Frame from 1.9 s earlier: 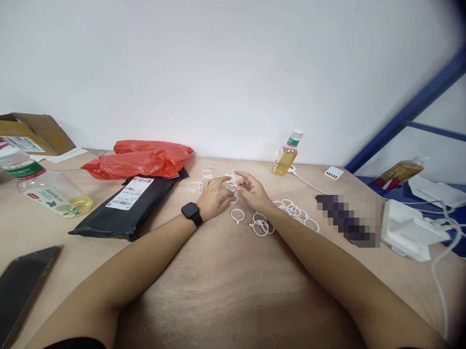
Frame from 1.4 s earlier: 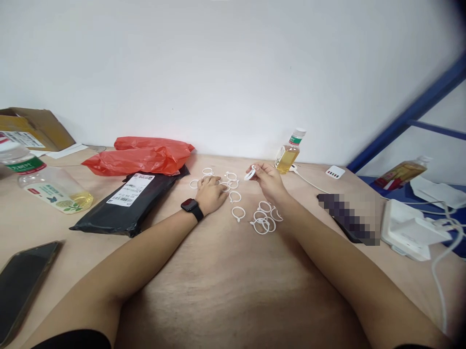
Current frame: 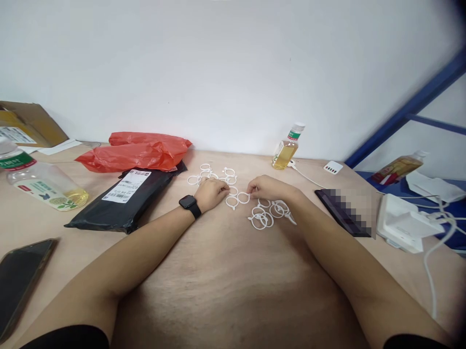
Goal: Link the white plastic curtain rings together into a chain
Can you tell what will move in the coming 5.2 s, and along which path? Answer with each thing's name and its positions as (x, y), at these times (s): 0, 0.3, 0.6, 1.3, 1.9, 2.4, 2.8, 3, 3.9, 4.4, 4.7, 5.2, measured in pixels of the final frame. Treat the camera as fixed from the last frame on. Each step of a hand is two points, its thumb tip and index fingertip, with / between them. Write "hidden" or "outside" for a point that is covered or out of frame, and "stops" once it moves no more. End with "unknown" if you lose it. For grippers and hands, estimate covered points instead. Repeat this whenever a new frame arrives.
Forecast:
white plastic curtain ring: (233, 191) (233, 187) (235, 188) (236, 180) (237, 189) (248, 204) hidden hidden hidden hidden hidden hidden
white plastic curtain ring: hidden hidden hidden hidden hidden hidden (232, 185) (231, 187) (233, 187) (235, 190) (245, 209) (245, 209)
left hand: (229, 191)/(228, 192) (227, 186)/(228, 188) (230, 187)/(230, 189) (229, 181)/(228, 179) (234, 187)/(233, 188) (230, 186)/(231, 186) (230, 189)/(227, 184) (231, 188)/(229, 174) (232, 185)/(233, 180) (232, 186)/(236, 187) (225, 185)/(223, 177) (226, 187)/(227, 190)
right hand: (254, 196)/(249, 197) (251, 189)/(246, 192) (254, 190)/(249, 192) (231, 189)/(231, 174) (233, 185)/(232, 185) (239, 182)/(233, 179) (239, 188)/(237, 187) (238, 187)/(234, 189) (234, 185)/(230, 182) (234, 185)/(234, 186) (234, 194)/(236, 196) (235, 191)/(231, 186)

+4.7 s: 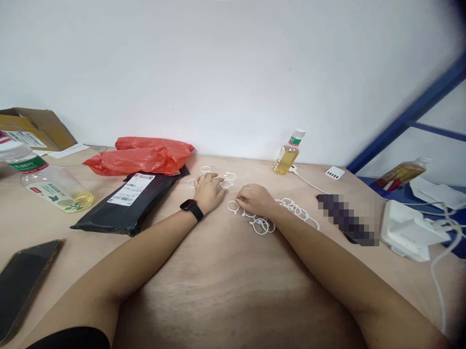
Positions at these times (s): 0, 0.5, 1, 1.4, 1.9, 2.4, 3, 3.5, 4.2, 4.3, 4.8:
white plastic curtain ring: (226, 184) (232, 191) (234, 192) (235, 195) (241, 196) (240, 195) hidden hidden hidden hidden hidden
white plastic curtain ring: (230, 176) (230, 176) (230, 176) (230, 176) (230, 176) (228, 177) (236, 193) (239, 193) (238, 195) hidden hidden
white plastic curtain ring: hidden hidden hidden hidden hidden hidden hidden (213, 180) (218, 177) (220, 177) (232, 191)
left hand: (226, 189)/(225, 181) (228, 191)/(229, 195) (234, 188)/(235, 188) (234, 190)/(239, 191) (232, 189)/(233, 191) (230, 186)/(230, 187) (234, 188)/(234, 190) (216, 182)/(214, 178) (219, 183)/(219, 184) (222, 184)/(223, 185) (234, 192)/(234, 185)
right hand: (235, 199)/(238, 201) (237, 195)/(232, 191) (236, 188)/(231, 186) (237, 188)/(234, 189) (236, 186)/(237, 190) (227, 177)/(228, 177) (236, 187)/(236, 190) (240, 198)/(243, 199) (237, 193)/(235, 191) stops

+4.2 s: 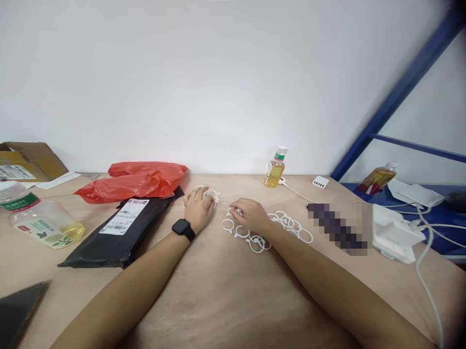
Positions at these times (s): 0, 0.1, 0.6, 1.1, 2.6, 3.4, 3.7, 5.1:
white plastic curtain ring: (213, 196) (215, 196) (227, 209) (230, 211) hidden hidden hidden hidden
left hand: (213, 202)/(214, 202) (217, 203)/(217, 204) (228, 210)/(228, 203) (228, 209)/(230, 207) (228, 208)/(227, 209) (227, 208)/(229, 209) (221, 203)/(222, 202) (225, 208)/(226, 206)

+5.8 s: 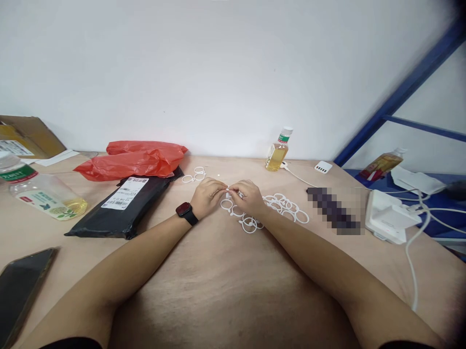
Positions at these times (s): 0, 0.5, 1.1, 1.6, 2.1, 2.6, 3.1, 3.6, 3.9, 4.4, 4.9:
white plastic curtain ring: (187, 178) (187, 178) (186, 179) (224, 188) (227, 186) hidden hidden hidden hidden hidden hidden
white plastic curtain ring: (199, 176) (199, 176) (199, 176) (199, 176) (199, 176) (213, 183) (229, 185) (227, 193) (227, 192) hidden hidden
white plastic curtain ring: (199, 170) (199, 170) (199, 170) (199, 170) (199, 170) (199, 170) (199, 170) (199, 170) (199, 170) (201, 168) (232, 180)
left hand: (228, 191)/(228, 190) (227, 188)/(223, 188) (204, 182)/(207, 179) (227, 189)/(226, 190) (223, 186)/(226, 186) (216, 190)/(214, 191) (225, 190)/(227, 191) (227, 191)/(227, 189) (225, 188)/(226, 187) (208, 174)/(209, 170) (230, 181)/(234, 178)
right hand: (229, 190)/(228, 192) (232, 191)/(224, 188) (231, 191)/(226, 189) (229, 189)/(226, 189) (231, 187)/(227, 183) (232, 187)/(233, 188) (233, 186)/(230, 179) (230, 190)/(227, 189) (231, 189)/(227, 189) (231, 194)/(228, 196) (234, 184)/(231, 179)

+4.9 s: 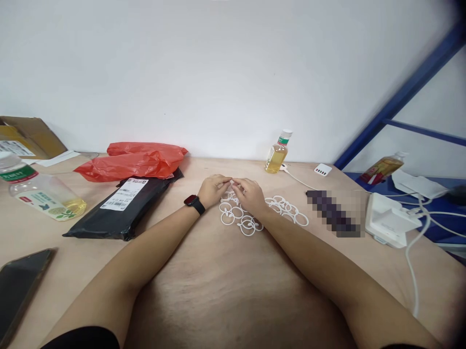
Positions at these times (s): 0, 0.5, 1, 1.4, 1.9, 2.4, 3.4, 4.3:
pile of white curtain rings: (240, 215) (240, 215) (240, 215) (240, 215) (244, 210) (236, 216) (230, 221) (230, 221)
left hand: (229, 183)/(233, 180) (232, 184)/(233, 184) (231, 185)/(231, 185) (229, 183)/(229, 184) (234, 212)/(231, 185) (236, 229)/(228, 197) (230, 223)/(228, 223) (230, 220)/(231, 217)
right hand: (233, 186)/(231, 181) (235, 185)/(231, 184) (234, 185)/(230, 184) (238, 183)/(233, 180) (258, 199)/(262, 187) (237, 207)/(240, 191) (234, 220)/(231, 220) (234, 220)/(230, 215)

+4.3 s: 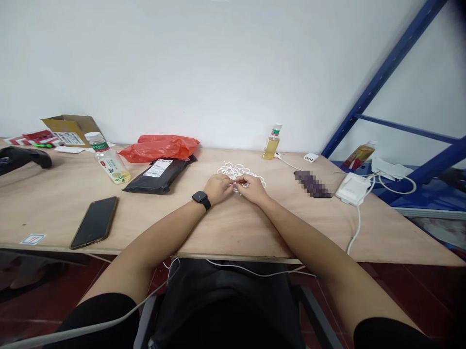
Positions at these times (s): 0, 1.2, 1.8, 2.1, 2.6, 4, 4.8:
left hand: (234, 185)/(235, 185) (235, 182)/(234, 184) (221, 184)/(216, 184) (236, 185)/(234, 182) (239, 186)/(239, 180) (237, 188)/(238, 188) (223, 183)/(227, 179)
right hand: (237, 184)/(234, 181) (243, 180)/(238, 173) (243, 191)/(235, 191) (243, 188)/(235, 186) stops

